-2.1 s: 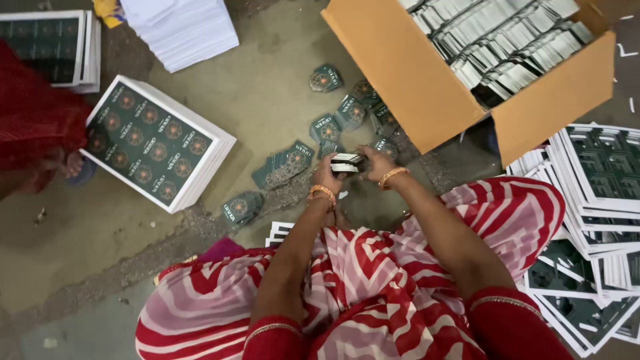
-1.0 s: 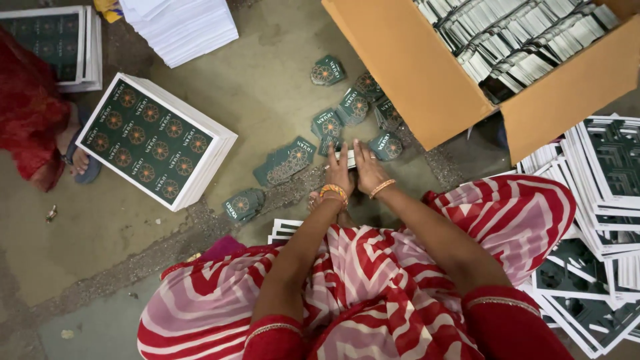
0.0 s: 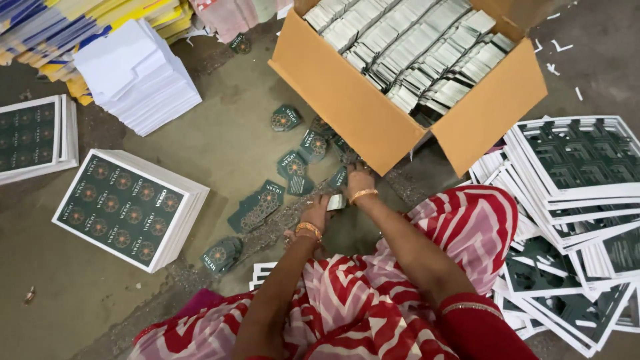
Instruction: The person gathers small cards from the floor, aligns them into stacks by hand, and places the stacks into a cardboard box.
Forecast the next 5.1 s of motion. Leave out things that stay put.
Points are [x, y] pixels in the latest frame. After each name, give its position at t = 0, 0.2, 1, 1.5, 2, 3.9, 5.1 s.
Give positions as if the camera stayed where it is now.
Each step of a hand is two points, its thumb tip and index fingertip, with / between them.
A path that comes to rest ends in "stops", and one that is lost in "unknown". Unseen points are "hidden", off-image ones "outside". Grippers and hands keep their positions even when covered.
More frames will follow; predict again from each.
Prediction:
stack of green cards: [335, 202] [329, 203] [334, 202] [336, 198] [375, 168] hidden [334, 177]
small pile of green cards: [340, 178] [328, 186] [344, 178] [344, 178] [344, 178] hidden hidden
left hand: [333, 211]/[330, 196] [332, 213]/[326, 194] [335, 213]/[326, 192] [339, 209]/[329, 189] [379, 181]/[371, 165] [336, 205]/[344, 204] [348, 185]/[338, 164]
right hand: [341, 189]/[349, 167] [333, 195]/[330, 175] [393, 121]/[422, 91] [427, 125]/[429, 110] [386, 182]/[383, 170] [372, 186]/[380, 175] [343, 193]/[332, 169]

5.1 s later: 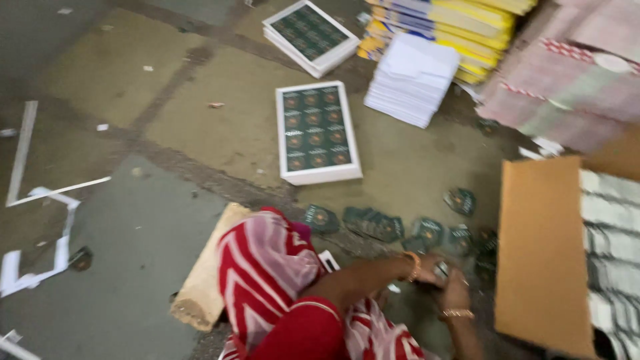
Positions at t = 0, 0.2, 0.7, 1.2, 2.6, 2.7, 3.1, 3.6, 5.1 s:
stack of green cards: [441, 269] [444, 270] [445, 267] [446, 267] outside outside outside outside outside
left hand: [445, 288]/[454, 265] [446, 276]/[449, 257] [448, 253]/[441, 251] [447, 252]/[449, 241] [630, 309]/outside [615, 320]/[634, 287] [596, 292]/[635, 274] [600, 314]/[611, 285] [591, 276]/[597, 261]
right hand: [434, 286]/[448, 263] [433, 286]/[455, 264] [431, 278]/[470, 263] [432, 275]/[469, 262] outside outside outside outside [634, 329]/outside

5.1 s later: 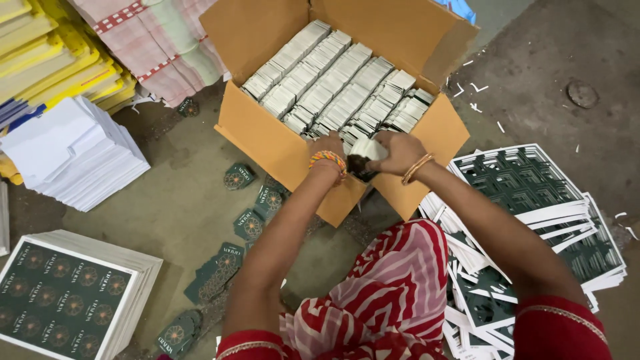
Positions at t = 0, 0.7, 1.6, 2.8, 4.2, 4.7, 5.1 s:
stack of green cards: [366, 157] [367, 160] [362, 165] [362, 162] [391, 145] [370, 153] [365, 168]
left hand: [338, 151]/[331, 139] [347, 167]/[355, 128] [343, 164]/[359, 130] [354, 167]/[360, 149] [360, 168]/[353, 122] [355, 153]/[352, 126] [348, 156]/[354, 129]
right hand: [370, 169]/[377, 146] [371, 174]/[379, 148] [373, 182]/[378, 161] [361, 177]/[367, 154] [390, 161]/[401, 135] [374, 170]/[386, 145] [372, 184]/[375, 154]

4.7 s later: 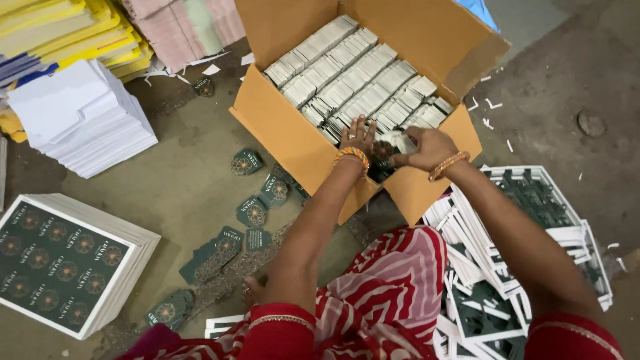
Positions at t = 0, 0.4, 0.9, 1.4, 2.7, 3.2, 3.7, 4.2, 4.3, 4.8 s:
stack of green cards: [392, 147] [385, 162] [385, 161] [405, 137] [390, 167] [388, 172] [385, 171] [378, 157] stops
left hand: [372, 148]/[373, 121] [366, 150]/[375, 124] [361, 145]/[370, 123] [378, 150]/[370, 119] [374, 142]/[390, 112] [372, 149]/[386, 119] [389, 143]/[383, 107] [366, 163]/[374, 145] [369, 168]/[372, 148] [371, 173]/[375, 146]
right hand: [394, 164]/[408, 142] [390, 178]/[395, 149] [389, 177]/[394, 150] [408, 152]/[421, 129] [398, 184]/[402, 158] [400, 190]/[396, 162] [403, 186]/[406, 169] [390, 187]/[386, 163] [391, 183]/[388, 169] [387, 178]/[387, 168]

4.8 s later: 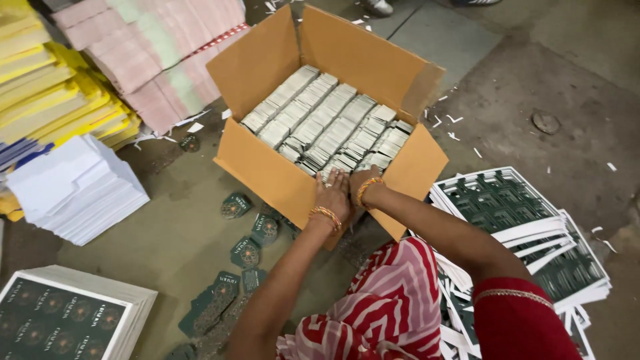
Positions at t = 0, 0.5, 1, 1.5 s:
left hand: [346, 196]/[346, 171] [351, 197]/[346, 173] [359, 198]/[354, 175] [361, 206]/[354, 182]

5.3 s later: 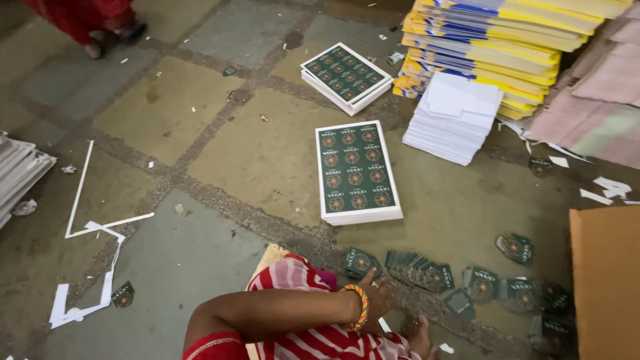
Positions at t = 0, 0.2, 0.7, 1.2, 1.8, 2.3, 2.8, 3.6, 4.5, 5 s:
long bunch of green cards: [419, 271] [419, 271] [419, 271] [419, 271] [419, 271] [419, 271] [419, 271] [402, 261] [448, 290] [486, 323]
left hand: [379, 339]/[395, 302] [369, 336]/[388, 301] [359, 304]/[374, 296] [355, 298]/[369, 288] [355, 315]/[367, 292] [358, 318]/[376, 294] [385, 286]/[396, 261] [402, 256]/[380, 239] [443, 300]/[460, 271] [475, 334]/[490, 309]
right hand: [425, 320]/[420, 313] [469, 335]/[470, 330] outside outside outside outside [497, 287]/[517, 276] [410, 275]/[422, 261] [452, 306]/[466, 273] [487, 347]/[507, 322]

